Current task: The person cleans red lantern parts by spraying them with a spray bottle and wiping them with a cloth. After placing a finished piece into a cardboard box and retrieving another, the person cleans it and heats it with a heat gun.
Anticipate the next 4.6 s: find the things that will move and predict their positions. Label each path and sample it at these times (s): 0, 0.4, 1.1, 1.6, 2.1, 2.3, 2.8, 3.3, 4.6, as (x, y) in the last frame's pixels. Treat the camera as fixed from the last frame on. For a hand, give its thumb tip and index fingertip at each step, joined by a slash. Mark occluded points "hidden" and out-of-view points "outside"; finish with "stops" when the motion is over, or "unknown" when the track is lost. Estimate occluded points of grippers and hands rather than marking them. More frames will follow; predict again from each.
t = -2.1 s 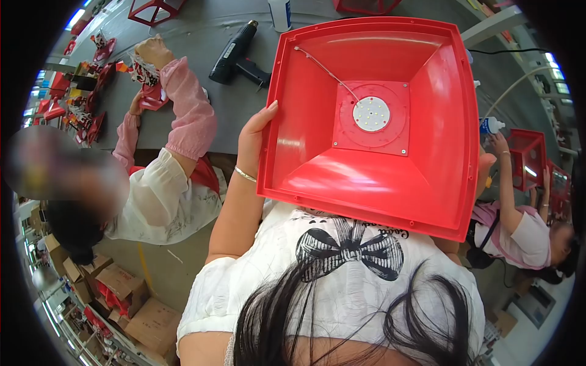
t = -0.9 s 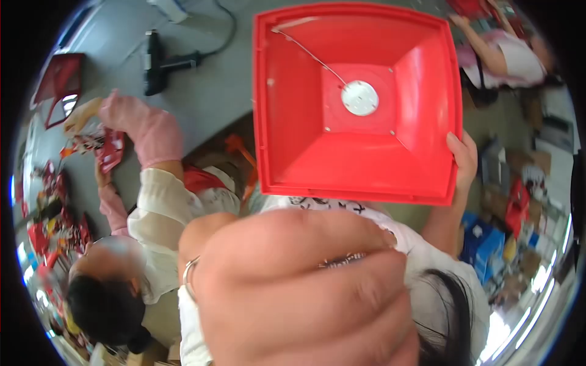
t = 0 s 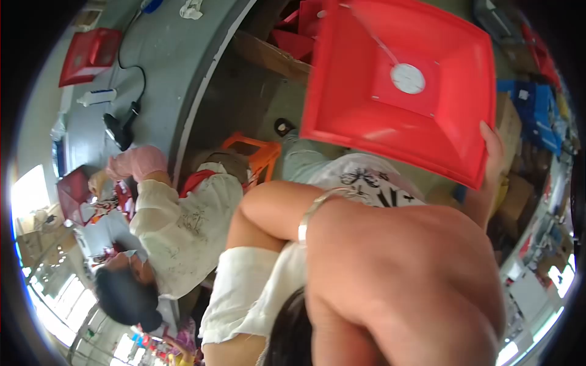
red square lantern lid: (405, 84) (490, 182) (504, 74) (498, 18) hidden hidden outside outside hidden
left hand: (453, 325)/(475, 327) (497, 303)/(507, 301) unknown
right hand: (485, 124)/(478, 115) (494, 207)/(490, 207) (503, 109)/(500, 111) (504, 51)/(501, 53) unknown

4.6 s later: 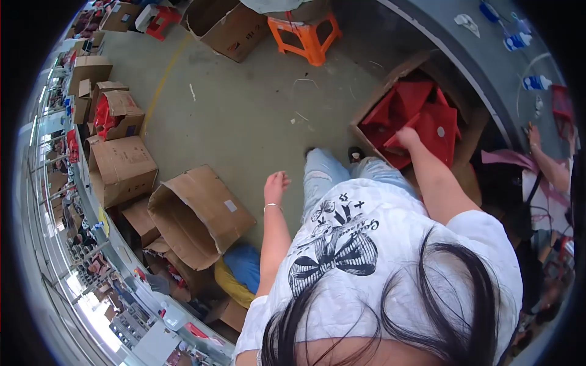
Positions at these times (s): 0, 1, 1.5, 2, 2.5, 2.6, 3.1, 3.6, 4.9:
red square lantern lid: (438, 132) (438, 132) (438, 132) (438, 132) (438, 132) (438, 132) (441, 129) (434, 140) (486, 22)
left hand: (280, 173)/(284, 174) (279, 30)/(278, 34) (275, 41)/(273, 45) (354, 13)/(351, 17) (379, 1)/(372, 2) (368, 7)/(365, 10) (334, 30)/(342, 34) (342, 32)/(348, 37) unknown
right hand: (397, 136)/(400, 135) (366, 81)/(366, 85) (414, 62)/(413, 65) (407, 75)/(408, 78) (416, 77)/(416, 80) (411, 76)/(411, 79) (444, 108)/(450, 115) (438, 137)/(439, 138) (522, 57)/(523, 65)

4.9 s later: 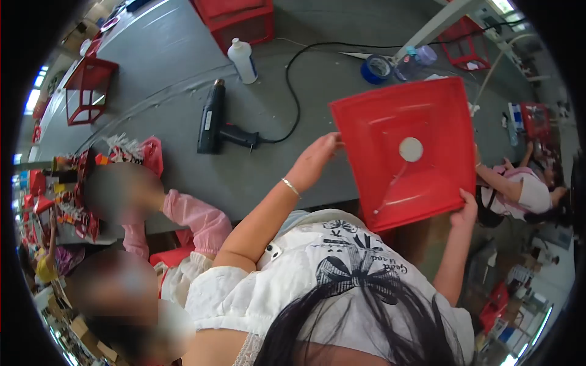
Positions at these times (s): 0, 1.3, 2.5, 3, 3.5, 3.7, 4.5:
red square lantern lid: (407, 151) (354, 118) (356, 110) (356, 110) (352, 114) (350, 113) (346, 116)
white spray bottle with blue label: (422, 89) (422, 89) (422, 119) (418, 136) (386, 125) (376, 122) (394, 159)
left hand: (332, 140)/(342, 135) (335, 100)/(334, 74) (423, 145)/(419, 114) (415, 168)/(407, 138) (358, 108)/(355, 98) (349, 104)/(343, 89) (345, 106)/(334, 82)
right hand: (461, 190)/(459, 181) (408, 136)/(406, 137) (461, 120)/(447, 91) (451, 134)/(479, 98) (383, 114)/(390, 84) (372, 110)/(374, 86) (389, 154)/(389, 130)

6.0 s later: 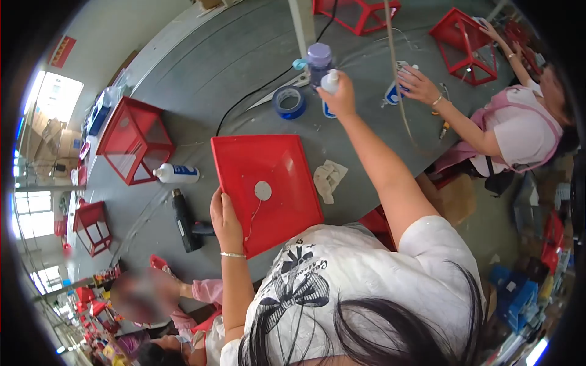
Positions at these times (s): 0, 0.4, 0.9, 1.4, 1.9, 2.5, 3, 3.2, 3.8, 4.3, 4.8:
small white cloth: (329, 179) (319, 185) (289, 197) (276, 166) (277, 148) (291, 201) (282, 168) (305, 207) (283, 153) (283, 160) (301, 213)
left hand: (224, 195)/(222, 186) (231, 195)/(223, 187) (233, 195)/(222, 187) (239, 194)/(220, 187) (243, 195)/(220, 187) (246, 199)/(219, 191) (240, 197)/(220, 186) stops
right hand: (319, 88)/(332, 70) (324, 167)/(327, 154) (299, 204)/(294, 198) (277, 174)/(275, 173) (285, 148)/(282, 145) (305, 194)/(300, 191) (294, 176)/(293, 177) (306, 208)/(305, 208) (292, 161)/(291, 161) (296, 159)/(294, 160) (312, 210)/(310, 210)

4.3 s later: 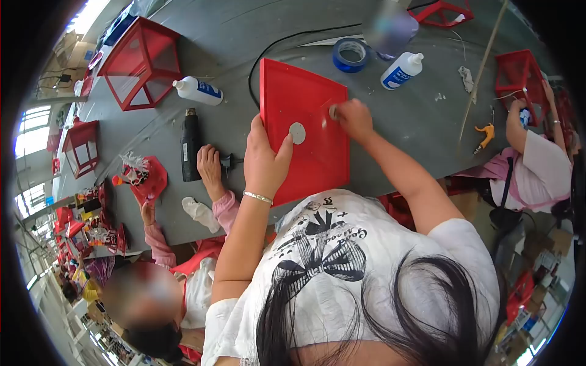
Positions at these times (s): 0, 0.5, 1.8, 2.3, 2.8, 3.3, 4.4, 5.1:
small white cloth: (334, 113) (336, 175) (334, 171) (286, 176) (287, 170) (281, 192) (325, 166) (338, 172)
left hand: (289, 137)/(264, 115) (289, 137)/(260, 116) (285, 136)/(262, 118) (277, 127)/(264, 116) (278, 125)/(265, 114) (276, 123)/(266, 114) (279, 123)/(265, 112) (282, 123)/(270, 112)
right hand: (342, 116)/(340, 116) (344, 175)/(341, 174) (336, 175)/(335, 171) (284, 174)/(283, 168) (290, 174)/(291, 169) (288, 197)/(281, 190) (322, 166)/(322, 163) (339, 177)/(339, 175)

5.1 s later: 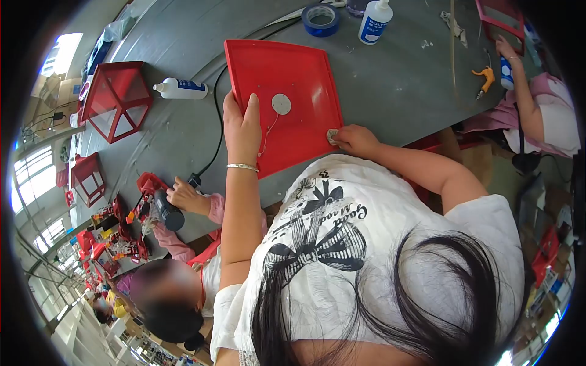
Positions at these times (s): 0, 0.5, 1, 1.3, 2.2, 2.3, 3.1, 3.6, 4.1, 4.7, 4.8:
red square lantern lid: (283, 103) (287, 101) (290, 98) (292, 99) (293, 92) (293, 91) (289, 90) (284, 84) (285, 80) (290, 81) (291, 81)
small white cloth: (332, 136) (274, 157) (338, 135) (330, 65) (286, 54) (262, 53) (245, 42) (252, 68) (275, 128) stops
left hand: (253, 95)/(241, 88) (252, 93)/(243, 89) (256, 89)/(248, 88) (259, 88)/(249, 86) (269, 94)/(250, 82) (270, 94)/(250, 82) (269, 99)/(245, 81) (269, 98)/(244, 74) (255, 75)/(249, 71) (245, 74)/(249, 71) (246, 73)/(250, 71)
right hand: (335, 141)/(335, 140) (290, 167)/(280, 161) (345, 140)/(343, 139) (331, 69)/(332, 65) (289, 57)/(289, 51) (270, 54)/(270, 48) (248, 45)/(250, 41) (252, 72)/(249, 66) (265, 117)/(267, 116) (268, 117)/(267, 114) (273, 125)/(271, 122)

